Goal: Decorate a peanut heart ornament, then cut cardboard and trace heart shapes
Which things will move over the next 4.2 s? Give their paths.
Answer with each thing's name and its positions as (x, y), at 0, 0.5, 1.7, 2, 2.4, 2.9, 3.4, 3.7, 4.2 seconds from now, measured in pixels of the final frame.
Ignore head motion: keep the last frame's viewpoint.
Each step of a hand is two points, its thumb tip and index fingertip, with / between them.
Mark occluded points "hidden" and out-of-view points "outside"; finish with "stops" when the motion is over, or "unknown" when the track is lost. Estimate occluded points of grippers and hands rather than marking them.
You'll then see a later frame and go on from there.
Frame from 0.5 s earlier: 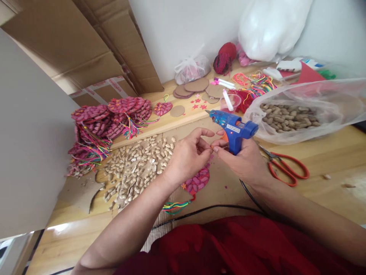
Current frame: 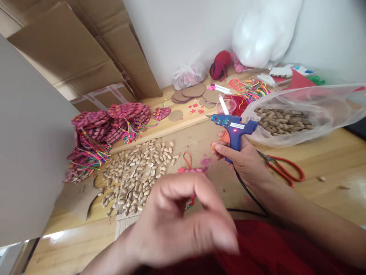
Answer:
blue hot glue gun: (234, 128) (240, 129) (233, 139) (233, 137) (231, 137) (230, 136) (229, 136) (230, 135) (232, 134)
small orange star: (214, 147) (213, 149) (209, 154) (208, 154) (206, 154) (208, 154) (206, 154) (206, 153) (209, 153)
right hand: (215, 144)/(221, 137) (216, 146)/(221, 137) (213, 154)/(213, 151) (212, 155)/(215, 143) (210, 155)/(214, 144) (211, 153)/(215, 144) (210, 155)/(214, 144) (210, 153)/(215, 144) (211, 151)/(217, 141)

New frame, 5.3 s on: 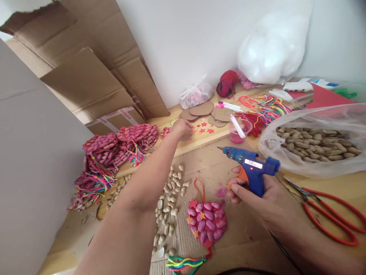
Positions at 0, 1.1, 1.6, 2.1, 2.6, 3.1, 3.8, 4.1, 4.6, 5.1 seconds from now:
blue hot glue gun: (252, 166) (257, 167) (253, 173) (247, 178) (244, 185) (238, 184) (233, 184) (235, 184) (230, 187) (229, 185)
small orange star: (230, 186) (228, 190) (227, 195) (220, 204) (218, 208) (219, 213) (216, 211) (217, 211) (216, 215) (218, 217)
left hand: (194, 128)/(191, 128) (237, 200)/(226, 185) (224, 199)/(228, 194) (224, 206)/(217, 207) (225, 214)/(218, 211) (224, 218)/(220, 215) (219, 212)/(216, 210) (221, 216)/(217, 210) (218, 218)/(215, 219) (219, 220)/(218, 221)
right hand: (227, 179)/(235, 174) (230, 191)/(235, 175) (230, 198)/(232, 179) (224, 205)/(226, 185) (221, 211)/(224, 191) (221, 211)/(221, 193) (218, 216)/(218, 193) (219, 214)/(218, 193) (216, 218)/(217, 196) (217, 217)/(217, 197)

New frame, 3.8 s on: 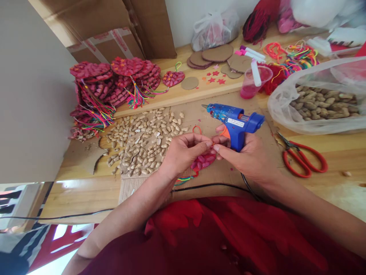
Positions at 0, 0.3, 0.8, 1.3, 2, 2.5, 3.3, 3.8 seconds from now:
blue hot glue gun: (236, 122) (237, 122) (232, 123) (231, 123) (229, 122) (237, 156) (231, 166) (232, 166)
small orange star: (212, 144) (214, 143) (211, 146) (212, 148) (203, 147) (190, 148) stops
left hand: (216, 142)/(212, 144) (218, 143)/(213, 143) (213, 147)/(209, 150) (213, 149)/(211, 152) (203, 146)/(201, 149) (189, 148)/(189, 150) (186, 150)/(188, 151) (186, 150)/(188, 152)
right hand: (213, 147)/(217, 131) (214, 145)/(218, 130) (211, 147)/(216, 133) (212, 148)/(215, 134) (215, 135)/(215, 133) (225, 170)/(232, 176) (220, 179)/(232, 184) (221, 180)/(231, 184)

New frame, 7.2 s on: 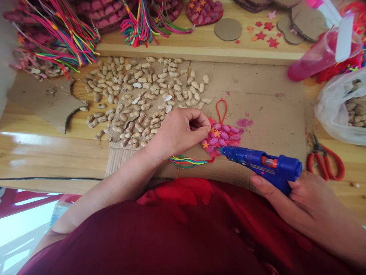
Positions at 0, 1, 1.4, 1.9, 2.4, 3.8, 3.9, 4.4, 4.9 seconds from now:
blue hot glue gun: (266, 167) (283, 133) (291, 117) (249, 125) (247, 122) (245, 124) (244, 124) (244, 123) (273, 111)
small orange star: (213, 130) (212, 129) (213, 144) (222, 155) (220, 151) (220, 155) (220, 154) (214, 152) (214, 149)
left hand: (207, 131)/(210, 132) (207, 130)/(210, 132) (210, 143)/(210, 145) (216, 155)/(216, 157) (213, 154)/(213, 154) (215, 158)/(214, 161) (215, 158)/(214, 160) (208, 154)/(208, 156) (208, 150)/(207, 152)

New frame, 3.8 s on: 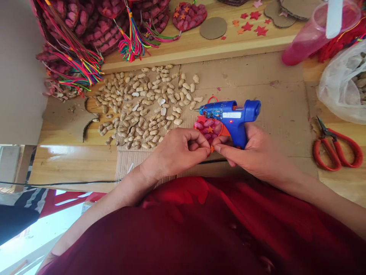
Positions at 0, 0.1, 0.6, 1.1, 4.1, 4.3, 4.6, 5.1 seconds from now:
blue hot glue gun: (232, 117) (231, 117) (233, 115) (259, 101) (241, 109) stops
small orange star: (212, 149) (212, 148) (207, 147) (208, 144) stops
left hand: (208, 153)/(207, 155) (207, 152)/(207, 154) (201, 149)/(202, 151) (202, 146)/(201, 148) (196, 155)/(205, 148) (197, 155)/(207, 147) (199, 153)/(209, 145) (196, 153)/(207, 145)
right hand: (213, 146)/(219, 133) (212, 146)/(219, 133) (214, 142)/(220, 132) (229, 128)/(233, 117) (222, 136)/(229, 116) stops

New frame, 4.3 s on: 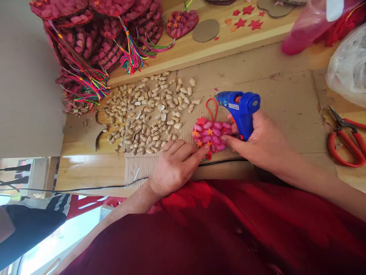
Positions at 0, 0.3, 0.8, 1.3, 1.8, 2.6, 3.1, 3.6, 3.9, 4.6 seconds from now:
blue hot glue gun: (240, 108) (241, 108) (241, 108) (272, 94) (255, 103) (254, 104) (276, 92) (306, 80) (299, 82) (295, 85)
left hand: (198, 157)/(207, 149) (200, 155)/(209, 147) (197, 155)/(207, 147) (199, 155)/(208, 148) (200, 155)/(208, 148) (200, 154)/(208, 147) (197, 157)/(200, 152) (201, 172)/(208, 167) (193, 169)/(200, 160) (201, 175)/(206, 161)
right hand: (223, 136)/(228, 115) (222, 135)/(229, 116) (223, 135)/(229, 115) (238, 116)/(241, 111) (233, 122)/(232, 119) (232, 123)/(230, 120) (246, 116)/(241, 110) (309, 91)/(257, 99) (324, 85)/(256, 99) (316, 92)/(259, 107)

